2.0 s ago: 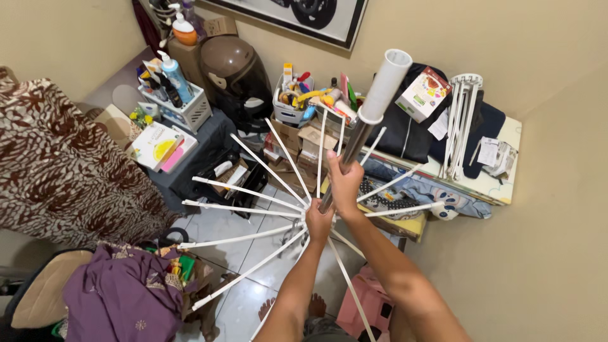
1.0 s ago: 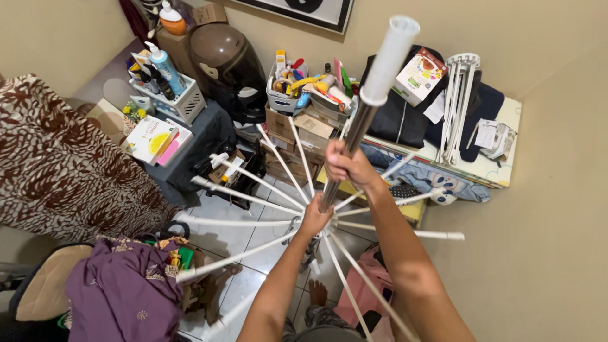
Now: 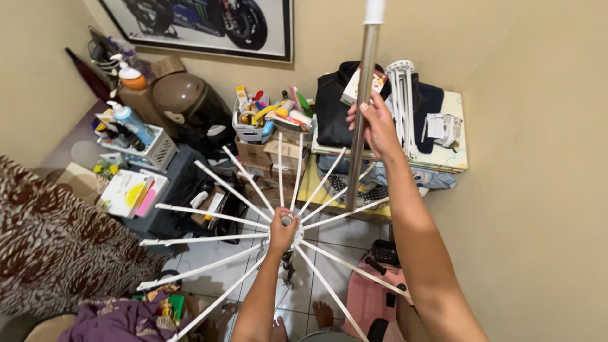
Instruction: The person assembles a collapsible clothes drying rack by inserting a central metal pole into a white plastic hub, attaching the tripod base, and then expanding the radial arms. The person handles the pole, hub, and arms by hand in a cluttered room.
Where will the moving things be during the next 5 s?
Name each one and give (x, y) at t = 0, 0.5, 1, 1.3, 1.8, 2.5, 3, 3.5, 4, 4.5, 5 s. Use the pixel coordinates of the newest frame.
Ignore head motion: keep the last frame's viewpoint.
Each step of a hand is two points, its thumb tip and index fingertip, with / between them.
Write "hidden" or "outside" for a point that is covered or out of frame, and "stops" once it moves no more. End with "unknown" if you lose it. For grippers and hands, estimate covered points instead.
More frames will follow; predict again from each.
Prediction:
metal pole with white end sleeve: (362, 105) (399, 126) (433, 117) (430, 104) (423, 102) (412, 158) stops
white plastic hub with radial arms: (285, 231) (287, 231) (271, 227) (270, 232) (265, 237) (276, 250) (275, 252) (279, 248) (257, 266) (253, 271) (288, 284)
left hand: (297, 218)/(289, 213) (296, 215)/(289, 214) (278, 212)/(271, 210) (274, 216)/(267, 215) (272, 222)/(264, 220) (279, 241)/(280, 234) (274, 243)/(274, 241) (277, 240)/(276, 239) (252, 261)/(253, 260) (247, 262)/(248, 260) (283, 279)/(284, 273)
right hand: (362, 103)/(357, 89) (397, 144)/(405, 119) (422, 148)/(432, 128) (420, 135)/(424, 118) (408, 135)/(415, 122) (292, 254)/(288, 255) (285, 252)/(283, 253) (287, 250)/(285, 251) (269, 267)/(264, 267) (266, 269)/(263, 268) (297, 281)/(296, 282)

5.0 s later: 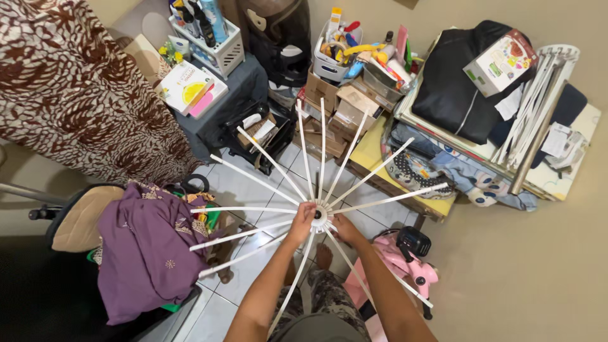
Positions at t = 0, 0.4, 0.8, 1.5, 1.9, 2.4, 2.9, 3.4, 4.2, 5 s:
white plastic hub with radial arms: (317, 216) (322, 208) (321, 218) (314, 145) (303, 97) (302, 65) (285, 63) (303, 55) (371, 53) (471, 76)
left hand: (315, 210)/(316, 205) (316, 222)/(314, 206) (304, 229)/(300, 211) (311, 188)/(299, 174) (298, 113)/(262, 68) (285, 77)/(281, 64) (272, 68)/(292, 66) (264, 111)/(267, 111) (345, 119)/(307, 56) (451, 58)/(437, 37)
right hand: (327, 216)/(324, 217) (331, 212)/(331, 210) (332, 219)/(331, 219) (330, 153)/(324, 151) (325, 89)/(313, 95) (314, 50)/(321, 43) (284, 94)/(304, 18) (311, 66)/outside (363, 60)/outside (453, 138)/(483, 88)

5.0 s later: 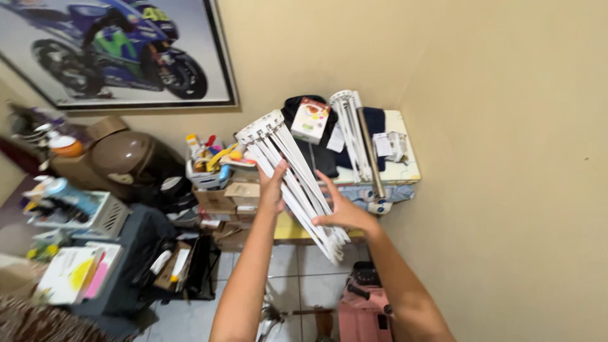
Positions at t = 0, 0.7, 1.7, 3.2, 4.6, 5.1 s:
white plastic hub with radial arms: (290, 181) (381, 144) (373, 138) (378, 163) stops
tripod base with metal pole and white joint: (271, 318) (271, 318) (271, 318) (271, 318) (253, 258) (265, 239)
dark gray strap: hidden hidden hidden hidden (256, 261) (256, 219)
left hand: (283, 163)/(269, 150) (374, 174)/(365, 167) (327, 176)/(330, 174) (226, 338)/(227, 332) (244, 289)/(238, 287) (247, 281)/(251, 291)
right hand: (314, 224)/(319, 173) (374, 176)/(389, 160) (380, 154)/(382, 147) outside/(256, 318) (253, 198)/(251, 179) (257, 191)/(257, 196)

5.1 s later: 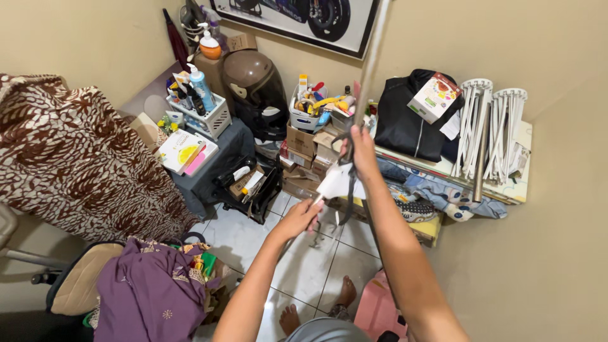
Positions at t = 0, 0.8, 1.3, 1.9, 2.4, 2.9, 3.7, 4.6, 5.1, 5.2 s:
tripod base with metal pole and white joint: (342, 178) (347, 177) (328, 192) (330, 187) (317, 185) (306, 193) (287, 215) (302, 194) (301, 212) (299, 209)
dark gray strap: (345, 154) (352, 149) (329, 163) (332, 156) (324, 153) (346, 153) (393, 89) (314, 183) (354, 161) (380, 143)
left hand: (321, 203)/(319, 214) (304, 183)/(305, 183) (313, 150)/(313, 147) (332, 179)/(325, 163) (326, 169)/(319, 159) (316, 185)/(307, 179) (297, 218)/(293, 208) (305, 189)/(297, 181) (308, 210)/(304, 198) (307, 211)/(304, 200)
right hand: (354, 128)/(350, 134) (373, 124)/(360, 124) (349, 154)/(343, 129) (336, 160)/(336, 126) (329, 171)/(334, 161) (356, 131)/(355, 125) (440, 42)/(431, 37) (316, 187)/(318, 184) (380, 126)/(371, 127) (389, 120)/(378, 119)

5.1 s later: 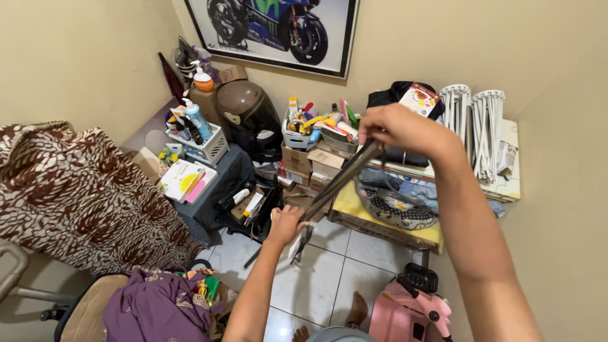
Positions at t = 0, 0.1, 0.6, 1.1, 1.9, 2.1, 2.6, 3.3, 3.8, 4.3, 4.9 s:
tripod base with metal pole and white joint: (300, 226) (298, 223) (280, 213) (279, 215) (291, 200) (311, 209) (353, 202) (388, 197) (372, 215) (352, 210) (325, 190)
dark gray strap: (347, 173) (371, 155) (348, 193) (363, 195) (283, 217) (289, 218) (255, 215) (214, 255) (230, 225) (231, 153) (253, 161)
left hand: (307, 224)/(303, 213) (306, 226)/(304, 214) (281, 204)/(274, 198) (280, 197)/(268, 189) (291, 187)/(278, 179) (310, 200)/(301, 189) (233, 191)/(231, 191) (210, 211)/(208, 208) (209, 177)/(210, 171) (217, 128)/(217, 123) (248, 180)/(235, 167)
right hand: (369, 139)/(361, 140) (377, 133)/(367, 132) (423, 177)/(415, 179) (441, 183)/(440, 182) (317, 199)/(320, 176) (294, 159)/(299, 145) (391, 124)/(364, 125) (426, 125)/(410, 121) (408, 145)/(392, 142) (362, 148)/(351, 148) (341, 141)/(331, 142)

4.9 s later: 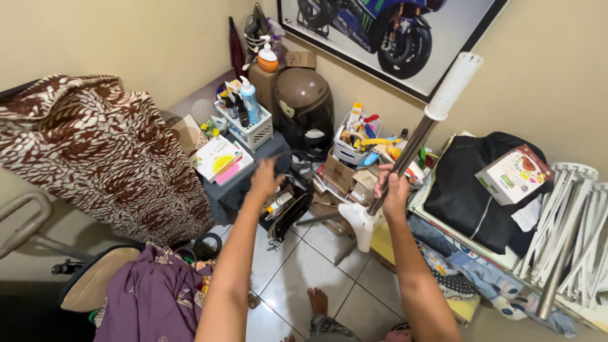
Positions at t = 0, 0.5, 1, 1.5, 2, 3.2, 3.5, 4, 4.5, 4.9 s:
tripod base with metal pole and white joint: (362, 220) (358, 224) (362, 260) (368, 271) (340, 227) (265, 156) (278, 171) (318, 190) (368, 170) (383, 173)
metal tripod leg tube: hidden hidden (332, 317) (345, 336) (360, 282) (394, 240) (454, 235) (544, 201) (536, 184) (489, 187)
left hand: (281, 178)/(272, 161) (338, 211)/(338, 198) (373, 265)/(366, 235) (369, 283)/(364, 247) (327, 189)/(333, 192) (223, 116)/(239, 126) (239, 134)/(253, 139) (292, 150)/(302, 156) (356, 129)/(360, 138) (373, 132)/(375, 142)
right hand: (395, 174)/(382, 168) (399, 169)/(380, 161) (407, 187)/(394, 192) (397, 190)/(387, 200) (383, 197)/(393, 173) (405, 256)/(390, 244) (458, 241)/(450, 219) (556, 209)/(556, 177) (542, 176)/(545, 166) (494, 168)/(502, 160)

